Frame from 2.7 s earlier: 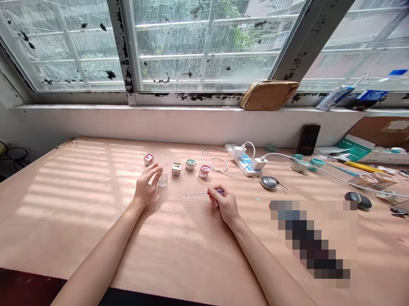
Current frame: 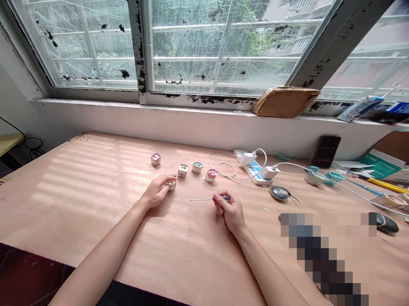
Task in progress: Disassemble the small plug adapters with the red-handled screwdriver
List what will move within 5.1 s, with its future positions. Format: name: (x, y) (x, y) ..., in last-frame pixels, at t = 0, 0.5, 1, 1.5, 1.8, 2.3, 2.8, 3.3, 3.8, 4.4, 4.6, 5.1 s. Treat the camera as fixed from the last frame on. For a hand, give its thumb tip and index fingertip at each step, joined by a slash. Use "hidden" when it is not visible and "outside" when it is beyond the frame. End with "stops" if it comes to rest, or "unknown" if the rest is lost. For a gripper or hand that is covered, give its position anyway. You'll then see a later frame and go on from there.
red-handled screwdriver: (216, 199) (216, 199) (212, 202) (201, 203) (197, 202) (204, 198) (230, 200) (201, 210) (208, 207) (213, 204) stops
tan-topped adapter insert: (172, 183) (171, 181) (170, 184) (194, 176) stops
clear plastic adapter shell: (172, 186) (171, 186) (171, 187) (194, 180) stops
pink-topped adapter insert: (156, 158) (156, 158) (156, 158) (156, 158) (155, 160) (158, 165) (182, 191) (190, 204) (199, 201) (206, 199) stops
clear plastic adapter shell: (156, 162) (156, 162) (156, 162) (156, 162) (154, 164) (157, 168) (176, 192) (183, 203) (182, 198) (173, 182) (172, 182) (168, 182)
left hand: (166, 187)/(177, 181) (171, 191)/(175, 177) (173, 190)/(164, 182) (173, 186)/(172, 169) (157, 164)/(147, 153) (159, 164)/(153, 159) (181, 198)/(180, 186) (184, 210)/(189, 200) (181, 203)/(185, 189) (171, 188)/(173, 177) (169, 189)/(171, 178) (169, 188)/(167, 172)
right hand: (213, 193)/(217, 200) (214, 194)/(218, 201) (209, 197)/(214, 203) (201, 203)/(197, 202) (198, 201)/(195, 200) (202, 199)/(201, 197) (224, 190)/(222, 196) (193, 211)/(192, 199) (203, 206)/(201, 196) (209, 204)/(206, 194) (212, 207)/(210, 195) (209, 202)/(206, 194)

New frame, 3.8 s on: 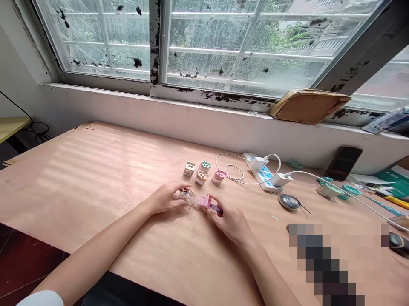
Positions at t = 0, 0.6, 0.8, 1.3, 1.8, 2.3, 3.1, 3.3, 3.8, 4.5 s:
red-handled screwdriver: (214, 208) (219, 206) (218, 209) (219, 209) (222, 217) (237, 210) (241, 209) (233, 207) (224, 207) (216, 204)
pink-topped adapter insert: (204, 201) (212, 201) (215, 201) (214, 199) (207, 205) (191, 191) (179, 190) (180, 192) (183, 195) (184, 197)
clear plastic adapter shell: (188, 196) (180, 179) (179, 179) (174, 179) stops
left hand: (187, 202)/(192, 188) (177, 186)/(180, 174) (175, 186)/(178, 175) (175, 185)/(174, 169) (205, 214)/(212, 195) (186, 196)/(194, 187) (179, 195)/(179, 189) (179, 196)/(182, 189) (183, 198)/(187, 189) (186, 201)/(189, 191)
right hand: (209, 207)/(207, 196) (215, 206)/(213, 195) (218, 209)/(217, 197) (217, 204)/(213, 195) (207, 208)/(207, 199) (232, 194)/(224, 198) (243, 193)/(235, 207) (236, 197)/(229, 208) (222, 199)/(219, 208) (211, 193)/(217, 212)

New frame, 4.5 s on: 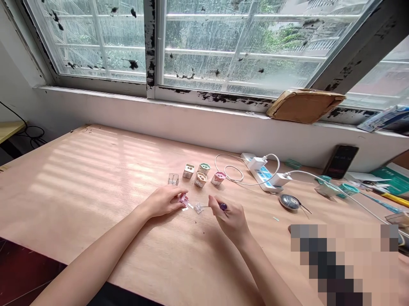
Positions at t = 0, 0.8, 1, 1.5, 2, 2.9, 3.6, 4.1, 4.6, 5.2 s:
right hand: (211, 196)/(217, 215) (218, 197)/(213, 207) (216, 197)/(211, 206) (214, 198)/(209, 205) (213, 198)/(209, 205) (220, 195)/(215, 204) (218, 198)/(212, 205) (218, 196)/(212, 205) (218, 196)/(213, 207) (219, 195)/(214, 203)

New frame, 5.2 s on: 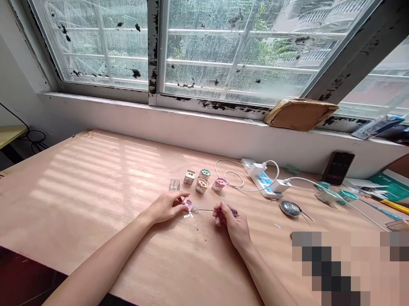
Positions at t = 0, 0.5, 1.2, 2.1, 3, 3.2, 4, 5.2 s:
red-handled screwdriver: (220, 211) (219, 210) (218, 211) (220, 211) (215, 216) (210, 216) (212, 218) (220, 221)
pink-topped adapter insert: (187, 204) (190, 204) (194, 200) (193, 207) (192, 205) (193, 204) (200, 208) (202, 208)
small clear plastic inner piece: (194, 210) hidden hidden hidden (200, 210) (199, 211) (203, 208) (206, 209)
left hand: (188, 207)/(191, 195) (189, 206)/(193, 195) (195, 200)/(195, 191) (194, 210)/(202, 200) (191, 208)/(203, 206) (191, 208)/(205, 206) (199, 211)/(205, 202) (201, 210)/(207, 204)
right hand: (221, 202)/(216, 210) (220, 201)/(214, 209) (218, 201)/(212, 208) (222, 203)/(214, 210) (206, 209)/(206, 209) (201, 211)/(198, 208) (201, 210)/(200, 198) (204, 213)/(203, 203)

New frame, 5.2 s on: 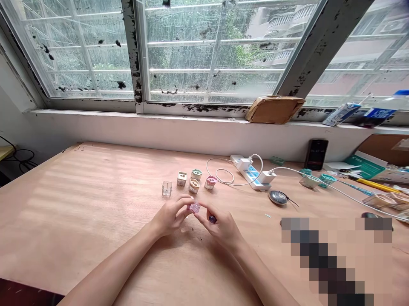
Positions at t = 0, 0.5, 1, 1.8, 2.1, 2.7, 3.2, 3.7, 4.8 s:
red-handled screwdriver: (212, 218) (214, 219) (212, 220) (213, 220) (212, 220) (219, 220) (217, 225) (215, 226) (224, 220)
pink-topped adapter insert: (194, 208) (194, 208) (194, 211) (193, 211) (194, 211) (193, 208) (189, 203) (186, 202) (181, 201)
small clear plastic inner piece: (196, 208) (198, 207) (198, 211) (198, 212) (198, 212) (200, 209) (195, 204) (193, 203) (185, 201)
left hand: (192, 210)/(197, 203) (191, 209)/(196, 203) (192, 210)/(197, 204) (193, 211)/(197, 206) (192, 212)/(197, 208) (193, 212)/(195, 204) (191, 208)/(188, 198) (189, 207)/(187, 197) (182, 204)/(179, 201)
right hand: (196, 212)/(195, 203) (201, 212)/(197, 206) (199, 214)/(195, 207) (197, 213)/(195, 209) (198, 213)/(195, 209) (200, 215)/(197, 204) (202, 216)/(199, 198) (200, 217)/(196, 199) (219, 207)/(213, 209)

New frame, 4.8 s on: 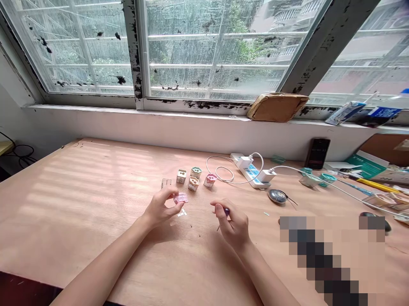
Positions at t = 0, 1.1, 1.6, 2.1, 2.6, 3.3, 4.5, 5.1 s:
red-handled screwdriver: (223, 218) (218, 214) (217, 213) (211, 213) (200, 213) (205, 210) (215, 204) (216, 203)
pink-topped adapter insert: (180, 198) (180, 198) (178, 195) (178, 193) (180, 193) (180, 194) (192, 210) (186, 203)
small clear plastic inner piece: (184, 198) (183, 198) (181, 195) (179, 193) (182, 194) (183, 195) (195, 213) (189, 205)
left hand: (181, 201)/(179, 198) (182, 200)/(184, 197) (179, 199)/(179, 192) (178, 197)/(178, 186) (180, 199)/(180, 188) (180, 198)/(180, 188) (191, 213)/(194, 203) (186, 206)/(187, 197)
right hand: (218, 205)/(212, 207) (215, 204)/(213, 211) (214, 203)/(213, 210) (208, 205)/(208, 211) (198, 211)/(196, 213) (207, 201)/(205, 208) (216, 193)/(213, 203) (217, 191)/(215, 202)

